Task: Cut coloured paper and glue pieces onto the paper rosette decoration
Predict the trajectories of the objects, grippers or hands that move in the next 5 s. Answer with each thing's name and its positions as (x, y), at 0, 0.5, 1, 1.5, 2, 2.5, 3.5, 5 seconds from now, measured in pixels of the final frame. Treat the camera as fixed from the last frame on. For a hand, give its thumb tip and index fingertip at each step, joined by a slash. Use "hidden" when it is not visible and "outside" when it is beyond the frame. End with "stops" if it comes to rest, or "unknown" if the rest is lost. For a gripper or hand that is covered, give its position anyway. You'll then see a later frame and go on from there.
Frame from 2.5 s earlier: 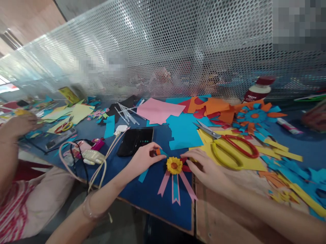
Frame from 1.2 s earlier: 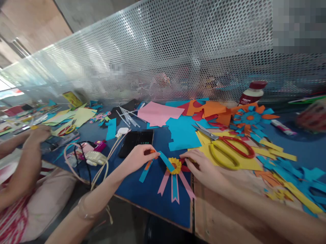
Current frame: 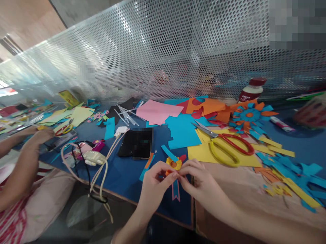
left hand: (176, 172)/(175, 174) (177, 177)/(172, 174) (173, 177)/(169, 175) (172, 177)/(170, 173) (167, 184)/(176, 181) (168, 185)/(175, 183) (167, 176)/(169, 174) (169, 177)/(166, 173)
right hand: (178, 175)/(179, 182) (176, 179)/(177, 183) (178, 176)/(175, 180) (178, 174)/(176, 178) (179, 179)/(179, 183) (179, 177)/(177, 181) (182, 169)/(176, 168) (187, 166)/(180, 161)

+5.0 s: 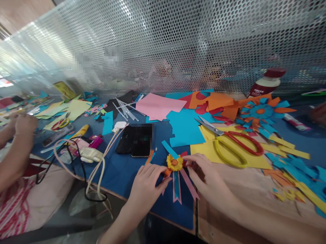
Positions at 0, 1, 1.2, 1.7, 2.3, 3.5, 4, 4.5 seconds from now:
left hand: (170, 178)/(167, 173) (166, 183)/(166, 174) (165, 182)/(166, 173) (165, 181)/(166, 174) (166, 183)/(166, 173) (167, 181)/(166, 169) (161, 182)/(167, 171) (160, 180)/(167, 168)
right hand: (190, 166)/(183, 161) (189, 168)/(183, 168) (185, 184)/(178, 179) (185, 189)/(175, 184) (182, 187)/(174, 182) (185, 186)/(178, 185) (189, 196)/(184, 197) (189, 192)/(183, 190)

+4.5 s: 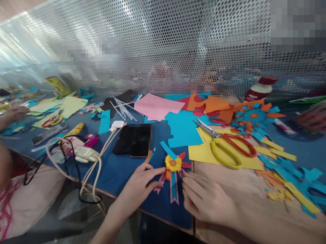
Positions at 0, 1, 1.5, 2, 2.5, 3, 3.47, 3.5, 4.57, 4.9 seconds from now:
orange paper strip: (148, 157) (148, 157) (148, 157) (148, 157) (148, 157) (147, 159) (168, 173) (171, 174) (177, 173) (176, 173)
left hand: (158, 180)/(166, 169) (170, 179)/(164, 177) (166, 178)/(166, 176) (169, 181)/(168, 176) (160, 173)/(160, 164) (146, 165)/(147, 159) (166, 173)/(168, 172) (168, 174)/(169, 173) (174, 175)/(176, 176) (173, 175)/(176, 175)
right hand: (187, 192)/(181, 191) (187, 193)/(180, 190) (185, 186)/(176, 176) (184, 182)/(175, 172) (185, 182)/(175, 173) (185, 182)/(175, 175) (185, 178)/(184, 173) (185, 177)/(184, 171) (185, 175)/(180, 172) (184, 176)/(180, 172)

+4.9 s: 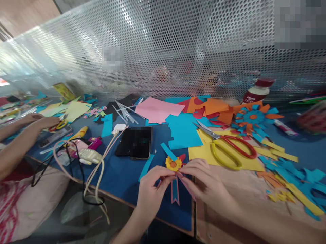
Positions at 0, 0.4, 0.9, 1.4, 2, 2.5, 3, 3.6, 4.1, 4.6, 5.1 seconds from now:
orange paper strip: (176, 174) (176, 174) (175, 174) (175, 175) (175, 174) (178, 175) (176, 174) (176, 174) (179, 177) (177, 181) (176, 181)
left hand: (173, 176)/(176, 176) (170, 176)/(175, 177) (170, 176)/(175, 178) (170, 177)/(175, 177) (173, 179)/(175, 180) (170, 184)/(173, 177) (173, 185)/(176, 177) (175, 185)/(177, 176) (176, 186)/(177, 175) (172, 178)/(176, 182) (172, 178)/(174, 181)
right hand: (183, 177)/(179, 173) (185, 179)/(181, 176) (180, 191)/(177, 175) (181, 182)/(180, 176) (180, 180)/(178, 175) (184, 178)/(180, 176) (184, 175)/(180, 172) (184, 175)/(180, 172) (182, 177)/(180, 175) (181, 181)/(177, 177) (183, 180)/(180, 179)

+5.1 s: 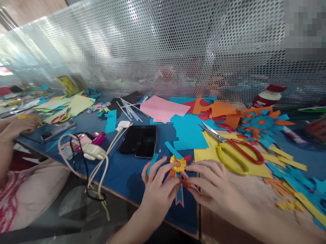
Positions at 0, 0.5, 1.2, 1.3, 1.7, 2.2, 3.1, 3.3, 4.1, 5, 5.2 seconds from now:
orange paper strip: (186, 183) (184, 175) (182, 176) (183, 175) (183, 174) (186, 176) stops
left hand: (179, 179)/(181, 183) (178, 180)/(179, 182) (181, 185)/(182, 184) (181, 184)/(182, 183) (179, 184)/(182, 181) (177, 183)/(180, 176) (172, 178)/(175, 176) stops
right hand: (191, 182)/(188, 181) (192, 182)/(186, 178) (194, 182)/(184, 177) (193, 182)/(184, 177) (194, 179)/(184, 174) (190, 179)/(186, 173) (198, 171)/(189, 170) (197, 172)/(189, 171) (195, 175)/(187, 173) stops

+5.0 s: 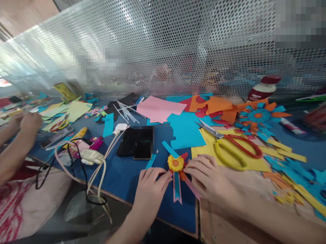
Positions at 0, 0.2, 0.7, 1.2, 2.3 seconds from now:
left hand: (170, 178)/(173, 173) (171, 177)/(172, 174) (171, 176)/(172, 174) (173, 178)/(172, 174) (177, 181)/(177, 167)
right hand: (190, 173)/(183, 172) (189, 174)/(183, 173) (185, 178)/(183, 177) (185, 177)/(183, 175) (192, 186)/(188, 187)

